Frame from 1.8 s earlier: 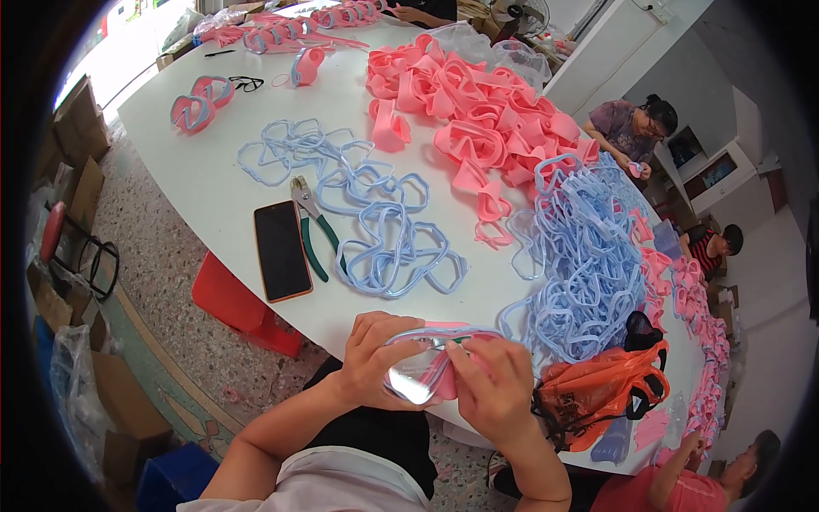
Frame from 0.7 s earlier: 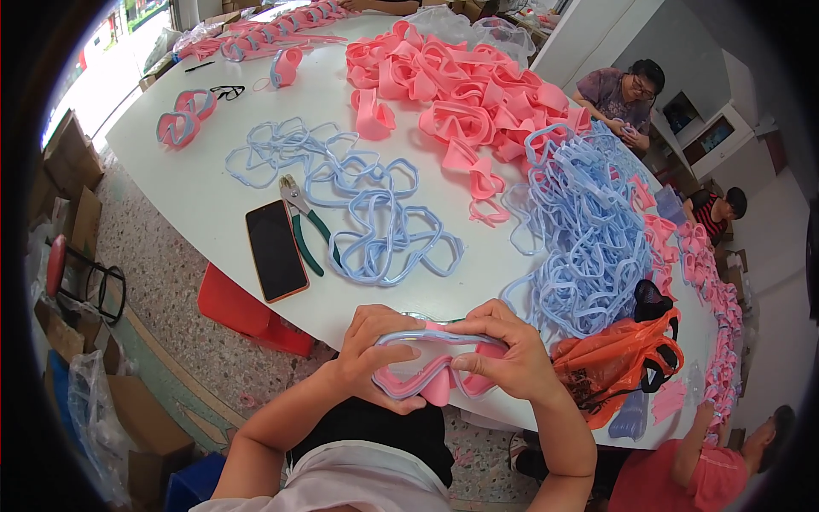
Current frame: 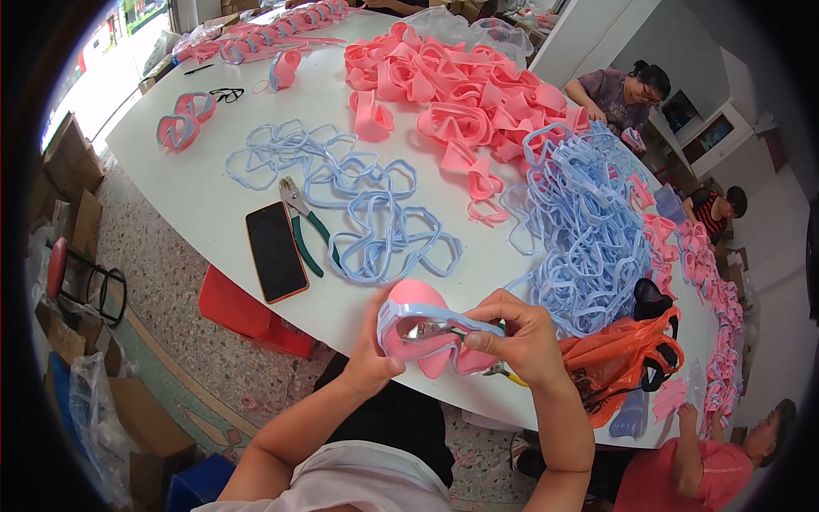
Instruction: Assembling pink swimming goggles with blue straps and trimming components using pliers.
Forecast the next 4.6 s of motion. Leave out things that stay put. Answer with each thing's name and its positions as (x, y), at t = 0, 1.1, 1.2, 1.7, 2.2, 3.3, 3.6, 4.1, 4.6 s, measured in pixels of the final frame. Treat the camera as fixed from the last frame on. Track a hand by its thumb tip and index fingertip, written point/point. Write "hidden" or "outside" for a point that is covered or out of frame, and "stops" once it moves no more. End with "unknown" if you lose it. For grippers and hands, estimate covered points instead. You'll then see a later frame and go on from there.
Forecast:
pink swim mask with clear lens: (433, 333) (443, 329) (446, 330) (440, 325) (439, 358) (390, 351) (345, 330) (324, 332) (325, 337)
left hand: (407, 364)/(407, 289) (395, 321)/(396, 290) (385, 305)/(379, 260) (410, 315)/(408, 275) (404, 393)/(426, 337) (372, 381)/(366, 336) (329, 366)/(308, 308) (301, 373)/(285, 312) (308, 377)/(288, 317)
right hand: (461, 342)/(460, 315) (485, 334)/(486, 318) (487, 332)/(488, 316) (479, 344)/(483, 308) (493, 361)/(484, 321) (496, 316)/(505, 283) (557, 324)/(563, 316) (533, 315)/(541, 318) (542, 224)/(547, 220)

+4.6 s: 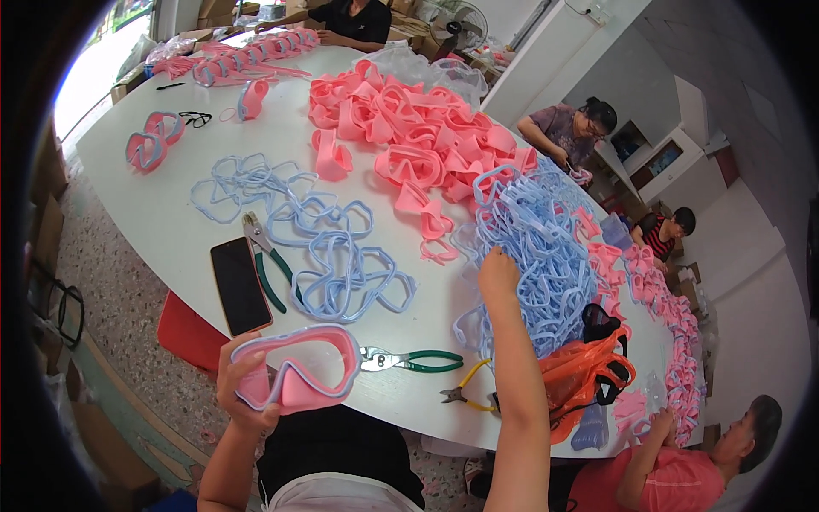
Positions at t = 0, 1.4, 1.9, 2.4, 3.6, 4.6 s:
pink swim mask with clear lens: (294, 370) (316, 356) (353, 375) (353, 389) (359, 358) (312, 349)
light blue goggle frame: (481, 269) (446, 310) (350, 372) (352, 388) (360, 367) (314, 360)
green-handled slip-joint pliers: (404, 361) (404, 361) (404, 361) (404, 361) (404, 361) (401, 335)
left hand: (281, 408)/(258, 351) (316, 385)/(272, 334) (358, 409)/(329, 370) (346, 408)/(334, 405) (335, 370)/(332, 352) (304, 368)/(298, 346)
right hand: (487, 260)/(491, 256) (434, 300)/(436, 284) (374, 360)/(365, 341) (381, 385)/(371, 360) (422, 363)/(416, 336) (452, 316)/(433, 285)

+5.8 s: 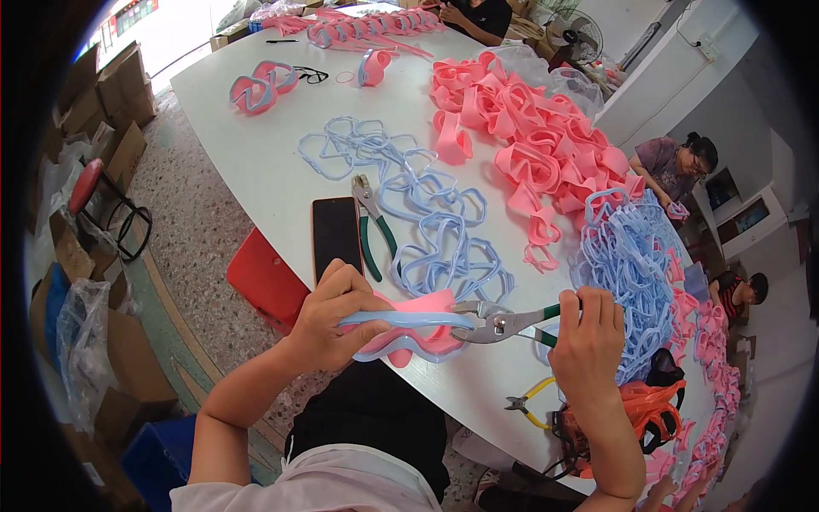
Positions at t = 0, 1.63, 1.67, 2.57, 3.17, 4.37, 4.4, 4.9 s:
pink swim mask with clear lens: (407, 328) (424, 296) (427, 296) (401, 269) (390, 266) (379, 265) stops
light blue goggle frame: (404, 330) (423, 293) (426, 294) (394, 274) (385, 270) (375, 270) stops
green-handled slip-joint pliers: (514, 325) (509, 312) (512, 311) (496, 325) (507, 337) (485, 334) stops
left hand: (389, 328)/(386, 312) (412, 298)/(410, 267) (413, 297)/(412, 267) (363, 278)/(349, 250) (346, 262)/(343, 241) (383, 295)/(321, 261) (388, 295)/(323, 263) (380, 282)/(331, 253)
right hand: (570, 313)/(571, 297) (556, 332)/(556, 320) (556, 331)/(555, 318) (548, 339)/(554, 311) (547, 362)/(553, 326) (520, 361)/(523, 343) (520, 360)/(523, 343) (521, 363)/(525, 336)

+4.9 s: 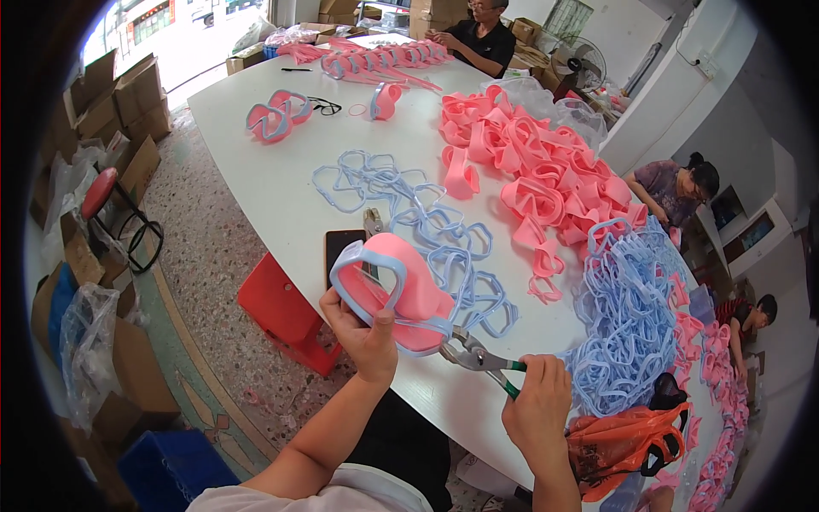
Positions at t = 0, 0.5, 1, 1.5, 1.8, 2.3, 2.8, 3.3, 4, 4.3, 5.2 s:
pink swim mask with clear lens: (392, 293) (375, 283) (397, 286) (395, 284) (390, 283) (403, 294) (409, 286) (392, 285) (398, 299) (391, 283) (419, 303)
light blue goggle frame: (386, 298) (370, 289) (397, 296) (394, 295) (387, 289) (400, 301) (406, 292) (389, 292) (396, 312) (388, 289) (415, 310)
green-handled slip-joint pliers: (489, 361) (489, 371) (458, 366) (455, 360) (509, 345) (508, 336) (512, 332) (471, 376) (453, 373) (483, 378) (516, 353)
left hand: (392, 312)/(346, 282) (348, 277)/(346, 267) (387, 308)/(353, 282) (389, 305)/(348, 280) (380, 294)/(347, 269) (408, 313)/(354, 277) (414, 296)/(374, 269) (384, 299)/(352, 279) (406, 327)/(346, 299) (376, 281)/(359, 262) (427, 327)/(378, 283)
right hand: (524, 390)/(528, 364) (509, 403)/(516, 373) (464, 399)/(466, 375) (465, 393)/(467, 379) (518, 382)/(529, 351) (546, 363)/(546, 348) (555, 356)/(553, 343) (485, 409)/(481, 389) (458, 406)/(457, 395) (499, 405)/(510, 390) (557, 375)/(558, 364)

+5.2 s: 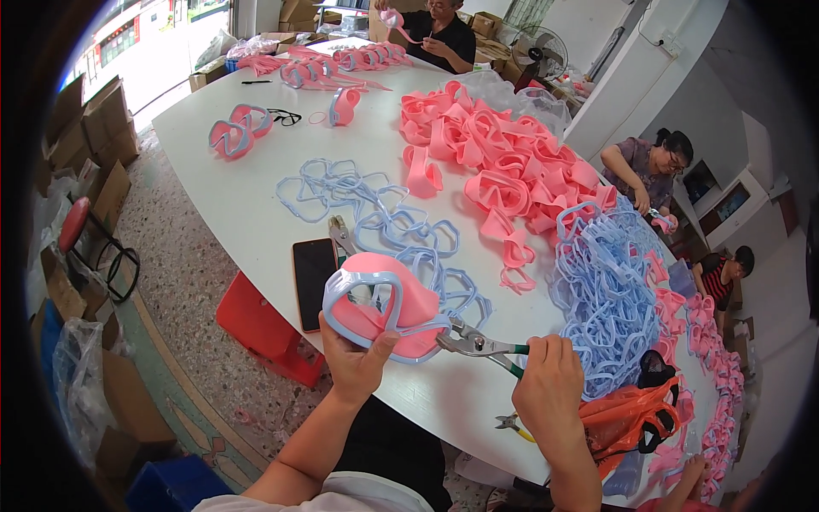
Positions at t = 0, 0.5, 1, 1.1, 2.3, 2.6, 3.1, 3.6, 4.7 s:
pink swim mask with clear lens: (384, 307) (365, 298) (414, 338) (418, 343) (447, 334) (442, 329) (413, 324) (382, 311) (406, 312)
light blue goggle frame: (381, 315) (362, 305) (405, 340) (411, 345) (443, 332) (436, 328) (407, 332) (376, 319) (401, 317)
green-handled slip-joint pliers: (489, 347) (503, 352) (476, 386) (476, 386) hidden hidden (476, 384) (507, 355) (482, 338)
left hand: (394, 331)/(342, 291) (361, 310)/(330, 268) (394, 343)/(394, 286) (402, 349)/(402, 290) (453, 360)/(434, 314) (447, 352)/(427, 304) (400, 344)/(388, 285) (379, 337)/(358, 272) (414, 337)/(389, 283)
right hand: (534, 364)/(534, 354) (520, 377)/(527, 360) (477, 377)/(492, 350) (474, 366)/(486, 337) (459, 348)/(469, 335) (462, 344)/(470, 330) (491, 407)/(495, 373) (525, 383)/(525, 368) (536, 348)/(531, 325)

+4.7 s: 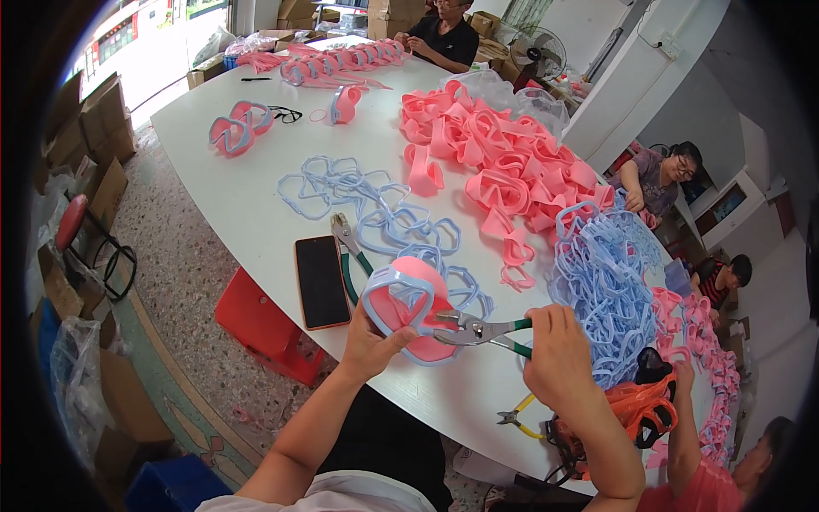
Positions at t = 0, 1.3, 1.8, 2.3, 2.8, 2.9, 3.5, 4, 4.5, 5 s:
pink swim mask with clear lens: (411, 308) (402, 301) (418, 324) (441, 336) (449, 352) (450, 354) (461, 297) (451, 298) (462, 298) (461, 315)
light blue goggle frame: (406, 314) (398, 304) (412, 326) (431, 338) (448, 353) (449, 355) (459, 300) (447, 304) (459, 304) (461, 313)
green-handled slip-joint pliers: (489, 333) (489, 347) (496, 375) stops
left hand: (419, 333)/(394, 279) (404, 305)/(384, 282) (402, 306)/(402, 277) (424, 313)/(433, 293) (448, 338)/(444, 323) (452, 343)/(446, 327) (466, 336)/(458, 313) (460, 336)/(455, 335) (430, 311)/(408, 274) (428, 294)/(424, 281)
right hand: (538, 344)/(534, 321) (510, 369)/(518, 351) (466, 363)/(487, 341) (463, 345)/(465, 345) (496, 327)/(494, 309) (497, 331)/(494, 311) (495, 333)/(511, 308) (481, 346)/(509, 320) (507, 342)/(518, 316) (515, 323)/(511, 305)

